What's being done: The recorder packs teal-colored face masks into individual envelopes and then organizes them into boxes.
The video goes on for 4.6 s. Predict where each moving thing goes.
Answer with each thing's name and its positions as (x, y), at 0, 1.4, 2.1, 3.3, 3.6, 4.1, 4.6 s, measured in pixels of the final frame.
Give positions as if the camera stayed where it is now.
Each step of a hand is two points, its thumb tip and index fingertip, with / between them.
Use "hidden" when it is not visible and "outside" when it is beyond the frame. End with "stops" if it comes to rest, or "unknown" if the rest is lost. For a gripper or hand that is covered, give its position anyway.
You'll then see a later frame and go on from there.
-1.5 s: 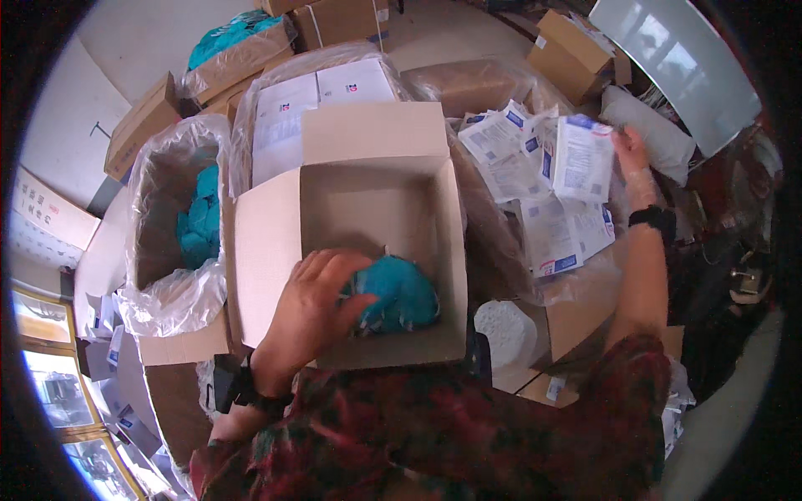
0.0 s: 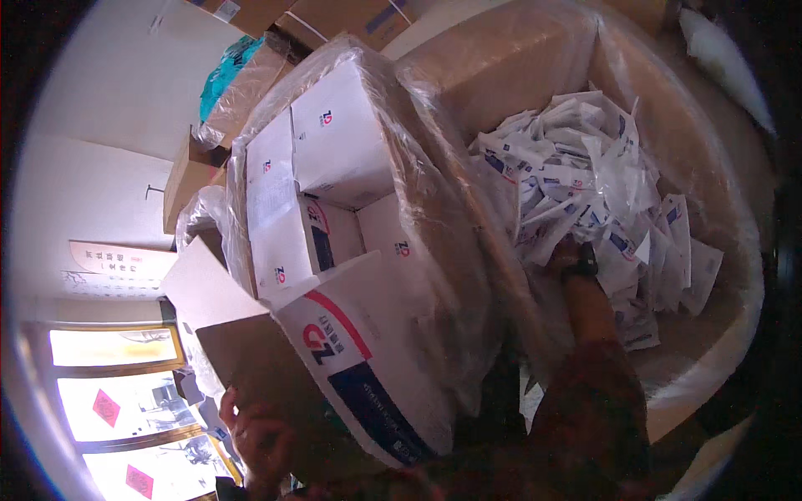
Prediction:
stack of teal face masks: (390, 404) (390, 404) (375, 397) (200, 470) (204, 464) (228, 480) (219, 463)
left hand: (283, 423)/(274, 423) (275, 419)/(264, 416) (273, 411)/(260, 406) (185, 434)/(184, 426) (189, 430)/(188, 421) (212, 446)/(213, 439) (220, 444)/(218, 437)
right hand: (536, 275)/(544, 247) (301, 450)/(302, 429) (369, 366)/(356, 344) (453, 311)/(446, 293) (379, 378)/(379, 354) (251, 451)/(249, 438) (273, 494)/(260, 487)

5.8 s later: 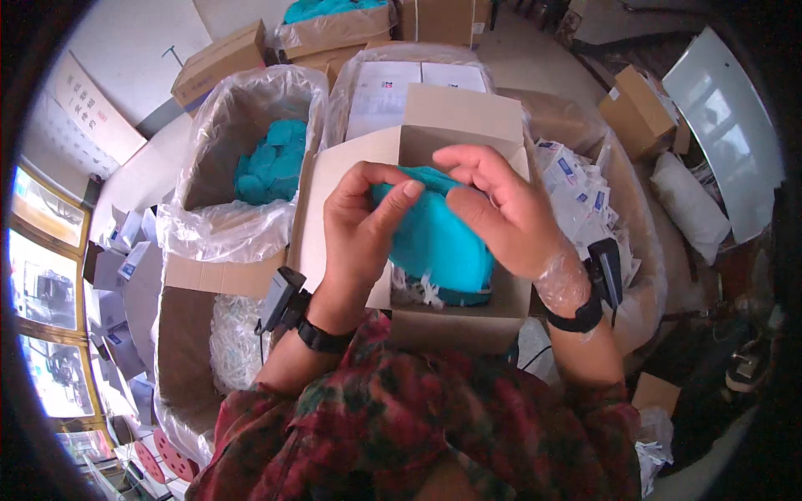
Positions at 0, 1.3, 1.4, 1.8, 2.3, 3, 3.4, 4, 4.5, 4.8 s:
stack of teal face masks: (435, 232) (323, 272) (325, 276) (341, 276) (439, 230) (452, 220) (453, 207) (451, 203) (386, 249) (438, 200)
left hand: (419, 191)/(410, 186) (286, 164)/(295, 192) (286, 170)/(301, 192) (312, 166)/(315, 193) (432, 194)/(421, 166) (425, 185)/(419, 164) (403, 179)/(405, 167) (432, 181)/(427, 155) (353, 143)/(366, 149) (363, 120)/(378, 126)
right hand: (445, 216)/(443, 162) (459, 256)/(464, 249) (463, 262)/(466, 246) (459, 264)/(450, 241) (491, 216)/(485, 167) (510, 201)/(499, 187) (540, 188)/(528, 169) (496, 211)/(505, 151) (509, 183)/(515, 162) (480, 198)/(489, 176)

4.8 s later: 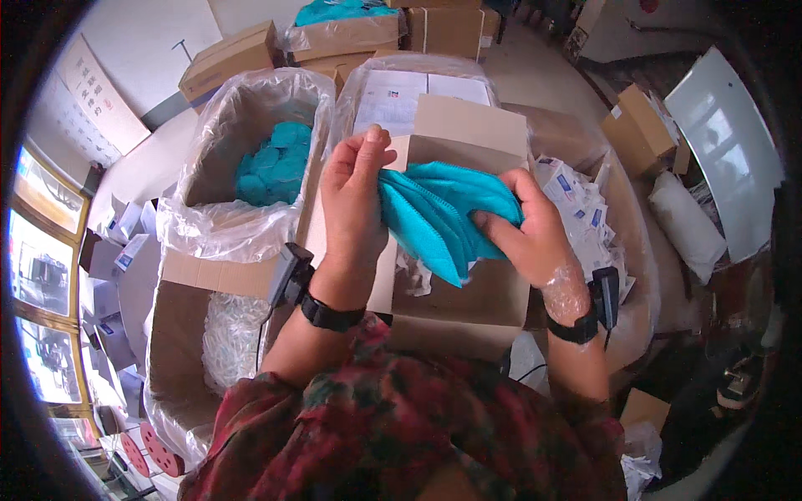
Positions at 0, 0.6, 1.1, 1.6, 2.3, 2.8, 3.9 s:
stack of teal face masks: (441, 213) (426, 231) (451, 283) (423, 322) (449, 276) (454, 196) (318, 91)
left hand: (373, 130)/(387, 137) (388, 130)/(402, 155) (418, 229)/(419, 207) (410, 314)/(411, 272) (419, 278)/(398, 191) (434, 263)/(461, 205) (266, 121)/(357, 119)
right hand: (482, 212)/(491, 191) (423, 258)/(441, 197) (477, 307)/(486, 218) (447, 348)/(451, 279) (472, 281)/(471, 223) (494, 194)/(481, 123) (441, 274)/(429, 271)

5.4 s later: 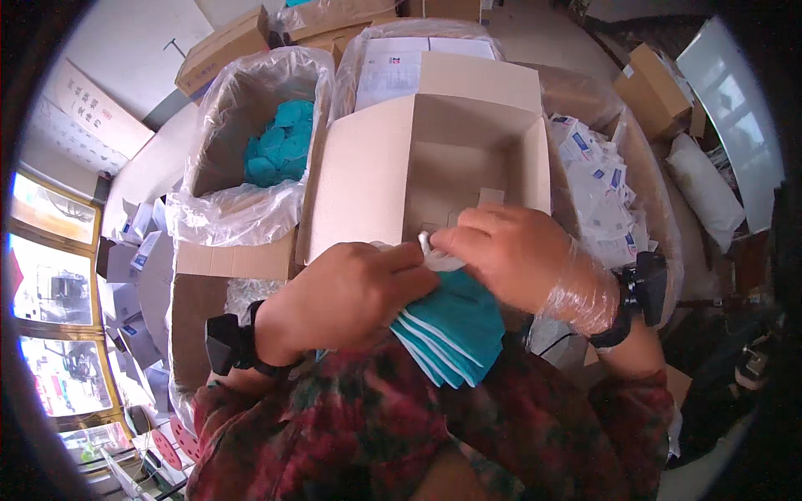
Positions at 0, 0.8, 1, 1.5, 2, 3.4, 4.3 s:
stack of teal face masks: (449, 326) (451, 352) (455, 352) (448, 345) (402, 319) (417, 332) (425, 338)
left hand: (389, 327)/(425, 280) (391, 341)/(428, 298) (396, 339)/(435, 297) (395, 329)/(424, 291) (361, 318)/(385, 274) (377, 313)/(424, 303) (386, 309)/(428, 298)
right hand: (468, 262)/(447, 241) (483, 302)/(473, 273) (475, 301)/(463, 273) (481, 287)/(471, 283) (525, 349)/(538, 332) (456, 279)/(439, 261) (437, 262)/(432, 280)

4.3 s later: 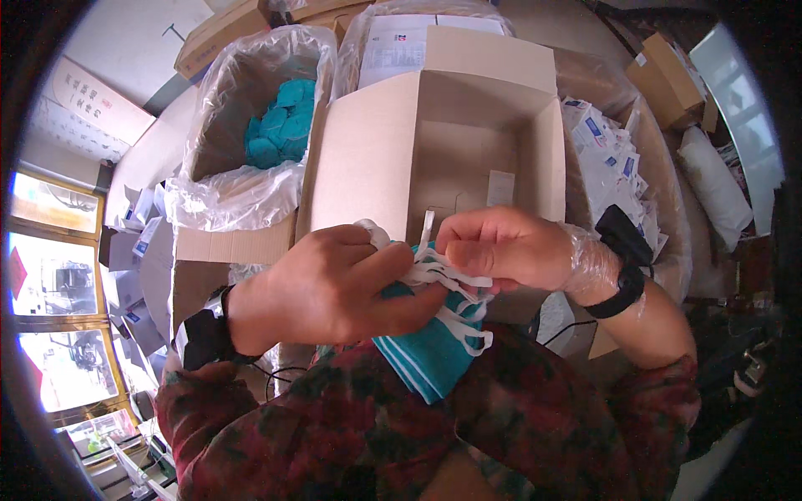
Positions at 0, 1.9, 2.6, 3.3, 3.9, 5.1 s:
stack of teal face masks: (429, 336) (396, 307) (387, 313) (425, 318) (408, 306) (344, 45)
left hand: (388, 302)/(433, 292) (355, 285)/(411, 282) (343, 289)/(364, 260) (385, 289)/(417, 286) (357, 280)/(388, 247) (234, 112)/(280, 12)
right hand: (444, 254)/(438, 272) (573, 207)/(570, 234) (528, 336)/(533, 324) (514, 210)/(505, 209) (504, 300)/(518, 285) (451, 159)/(416, 202)

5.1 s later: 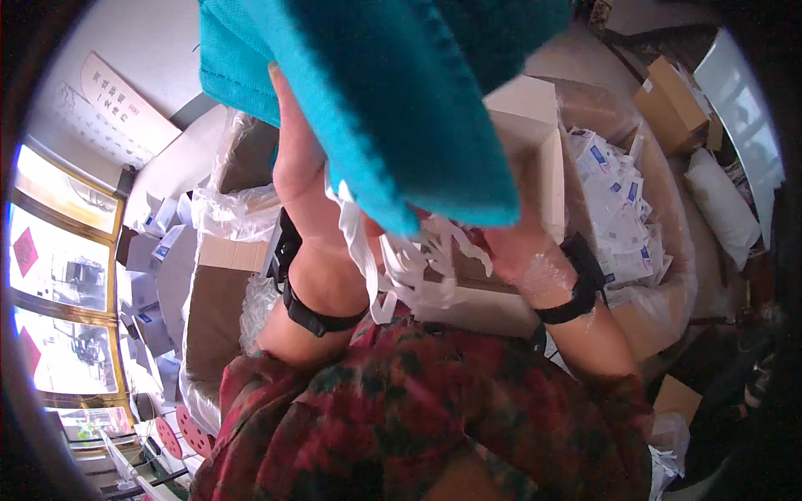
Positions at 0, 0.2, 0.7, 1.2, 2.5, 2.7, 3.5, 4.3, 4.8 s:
stack of teal face masks: (376, 88) (330, 69) (279, 72) (231, 106) (250, 177) (244, 116) (308, 68) (307, 82) (290, 76)
left hand: (302, 125)/(335, 61) (267, 86)/(347, 95) (244, 132)/(312, 76) (218, 134)/(270, 94) (238, 188)/(235, 168) (233, 140)/(251, 113) (285, 73)/(338, 55) (268, 86)/(339, 69) (278, 90)/(328, 63)
right hand: (455, 177)/(427, 215) (441, 203)/(425, 247) (451, 253)/(433, 272) (461, 262)/(456, 288) (608, 294)/(609, 315) (577, 262)/(567, 291) (441, 209)/(412, 271) (455, 251)/(420, 293) (440, 281)/(419, 315)

